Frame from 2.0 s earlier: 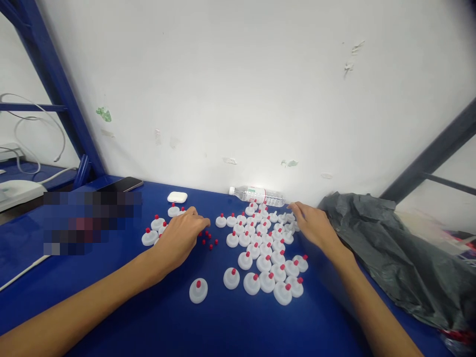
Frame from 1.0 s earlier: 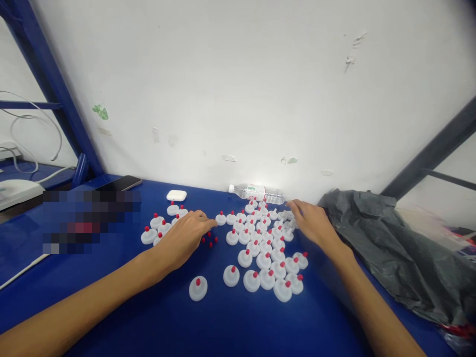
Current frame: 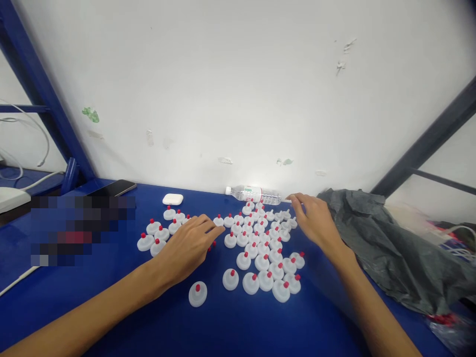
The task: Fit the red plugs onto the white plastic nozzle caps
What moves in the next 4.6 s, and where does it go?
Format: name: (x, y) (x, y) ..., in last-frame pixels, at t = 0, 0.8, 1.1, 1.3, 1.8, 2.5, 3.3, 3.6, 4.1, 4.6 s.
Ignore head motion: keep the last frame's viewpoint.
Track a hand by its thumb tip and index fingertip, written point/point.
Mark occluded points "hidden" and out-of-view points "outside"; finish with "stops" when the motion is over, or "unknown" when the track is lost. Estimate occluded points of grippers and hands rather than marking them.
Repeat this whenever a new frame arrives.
white plastic nozzle cap: (297, 261) (308, 257) (281, 245) (237, 263) (265, 245) (296, 251) stops
white plastic nozzle cap: hidden hidden hidden hidden hidden hidden (211, 272) (207, 280) (208, 285) (336, 229)
small red plug: (302, 254) (312, 255) (276, 239) (228, 252) hidden hidden hidden hidden hidden hidden
left hand: (201, 237)/(223, 233) (212, 231)/(233, 220) (219, 243)/(235, 235) (221, 253)/(228, 251) (192, 224)/(182, 250) (188, 233)/(204, 231) (198, 265)/(199, 278) (197, 266)/(196, 283) (196, 263)/(200, 277) (200, 261)/(194, 275)
right hand: (294, 198)/(288, 200) (315, 253)/(308, 249) (281, 247)/(284, 230) (227, 277)/(236, 233) (261, 253)/(256, 238) (312, 241)/(309, 238) (200, 318)/(208, 257) (199, 300)/(201, 273) (205, 289)/(198, 275) (331, 230)/(329, 221)

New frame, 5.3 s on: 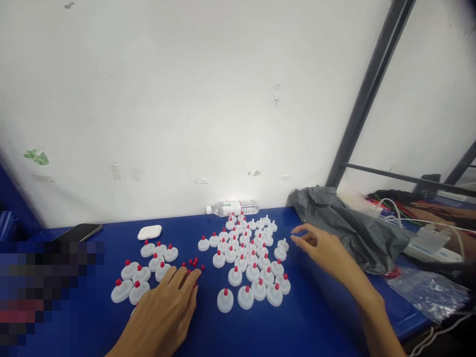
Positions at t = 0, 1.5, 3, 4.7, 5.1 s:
white plastic nozzle cap: hidden (229, 332) (300, 265) (287, 263) (287, 263)
white plastic nozzle cap: (277, 268) (277, 268) (277, 268) (213, 315) (213, 308)
left hand: (189, 285)/(200, 275) (213, 335)/(215, 347) (205, 296)/(208, 308) (202, 313)/(202, 327) (189, 304)/(199, 310)
right hand: (293, 239)/(291, 237) outside/(221, 323) (292, 258)/(294, 264) (208, 344)/(209, 315) (213, 312)/(208, 311)

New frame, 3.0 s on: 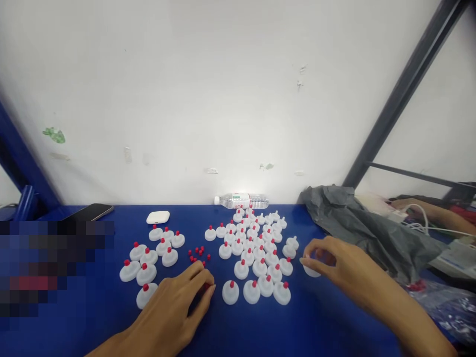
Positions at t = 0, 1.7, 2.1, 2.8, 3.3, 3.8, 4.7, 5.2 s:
white plastic nozzle cap: (312, 266) (299, 263) stops
white plastic nozzle cap: (286, 266) (218, 308) (218, 301) (296, 251) (288, 270) stops
white plastic nozzle cap: (282, 293) (282, 293) (282, 293) (282, 293) (282, 293) (285, 290) (232, 335) (229, 329)
small red plug: (286, 285) (286, 285) (286, 285) (286, 285) (286, 285) (290, 282) (215, 338) (208, 334)
left hand: (210, 286)/(211, 298) (207, 303)/(206, 318) (194, 293)/(202, 300) (212, 290)/(213, 303) (201, 284)/(215, 278) (204, 291)/(216, 290) (216, 337)/outside (215, 335)/(218, 349)
right hand: (303, 257)/(305, 264) (211, 337)/(214, 307) (219, 304)/(214, 303) (290, 251)/(290, 251) (295, 261)/(287, 256) (289, 286)/(288, 292) outside/(221, 316) outside/(217, 317)

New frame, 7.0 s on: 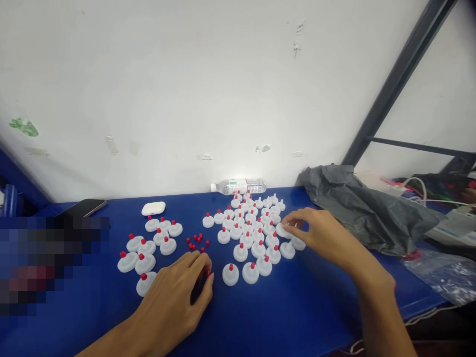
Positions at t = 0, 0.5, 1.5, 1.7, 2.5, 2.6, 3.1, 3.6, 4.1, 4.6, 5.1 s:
white plastic nozzle cap: hidden hidden hidden (280, 235) (238, 259) (224, 275) (224, 275) (216, 260) (322, 217) (289, 230) hidden
small red plug: hidden hidden hidden hidden (226, 267) (210, 283) (205, 278) hidden hidden hidden hidden
left hand: (209, 273)/(208, 281) (204, 269)/(209, 270) (202, 264)/(209, 263) (202, 265)/(209, 272) (206, 277)/(209, 282) (206, 280)/(208, 286) (207, 281)/(207, 296) (189, 262)/(184, 296) (207, 271)/(206, 283) (201, 270)/(208, 269) (204, 267)/(211, 267)
right hand: (288, 225)/(284, 229) (284, 230)/(280, 235) (284, 227)/(277, 229) (279, 229)/(274, 231) (234, 271)/(228, 260) (217, 294)/(213, 274) (211, 302)/(206, 270) (232, 253)/(214, 252) (317, 215)/(321, 215) (292, 221)/(291, 221) (277, 230)/(266, 225)

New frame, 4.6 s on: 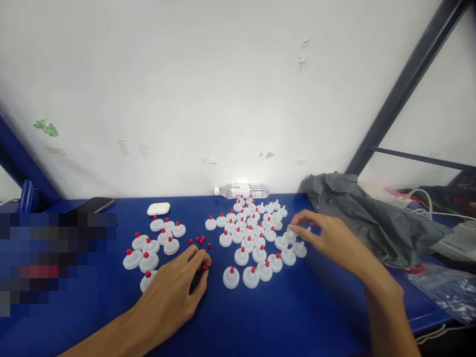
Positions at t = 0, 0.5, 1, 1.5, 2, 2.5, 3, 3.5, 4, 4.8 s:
white plastic nozzle cap: hidden (271, 230) (274, 235) (242, 255) (228, 279) (229, 274) (271, 220) (280, 229) (275, 239) hidden
small red plug: hidden hidden hidden (234, 246) (212, 278) hidden hidden hidden hidden hidden
left hand: (203, 271)/(210, 271) (207, 269)/(213, 269) (207, 272)/(214, 276) (209, 274)/(217, 261) (209, 274)/(218, 271) (212, 276)/(214, 284) (201, 263)/(187, 298) (208, 274)/(211, 278) (206, 270)/(210, 273) (207, 271)/(213, 272)
right hand: (294, 227)/(293, 228) (278, 236)/(268, 230) (274, 241)/(265, 236) (253, 249)/(242, 253) (238, 268)/(222, 278) (237, 288)/(214, 276) (267, 235)/(257, 229) (276, 228)/(275, 226) (275, 233)/(271, 236) (267, 231)/(262, 223)

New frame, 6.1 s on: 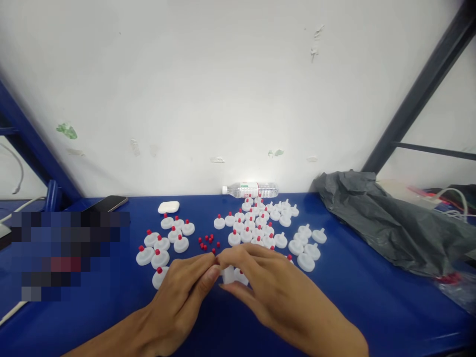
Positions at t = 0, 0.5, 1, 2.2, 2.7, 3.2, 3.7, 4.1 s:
white plastic nozzle cap: (229, 275) (289, 223) (280, 228) hidden hidden hidden hidden hidden
white plastic nozzle cap: (286, 264) (286, 264) (286, 264) (238, 295) (229, 286) (305, 239) (291, 266) hidden
small red plug: (289, 257) (289, 257) (289, 257) (220, 296) hidden hidden hidden hidden
left hand: (216, 268)/(208, 293) (218, 270)/(213, 282) (215, 269)/(220, 269) (221, 303)/(218, 315) (204, 278)/(210, 299) (213, 303)/(202, 327) (217, 273)/(217, 276) (217, 273)/(221, 267)
right hand: (231, 282)/(218, 270) (286, 223)/(279, 218) (288, 229)/(282, 224) (221, 339)/(222, 280) (229, 282)/(224, 277) (297, 236)/(297, 237) (290, 261)/(281, 249) (280, 263)/(278, 266)

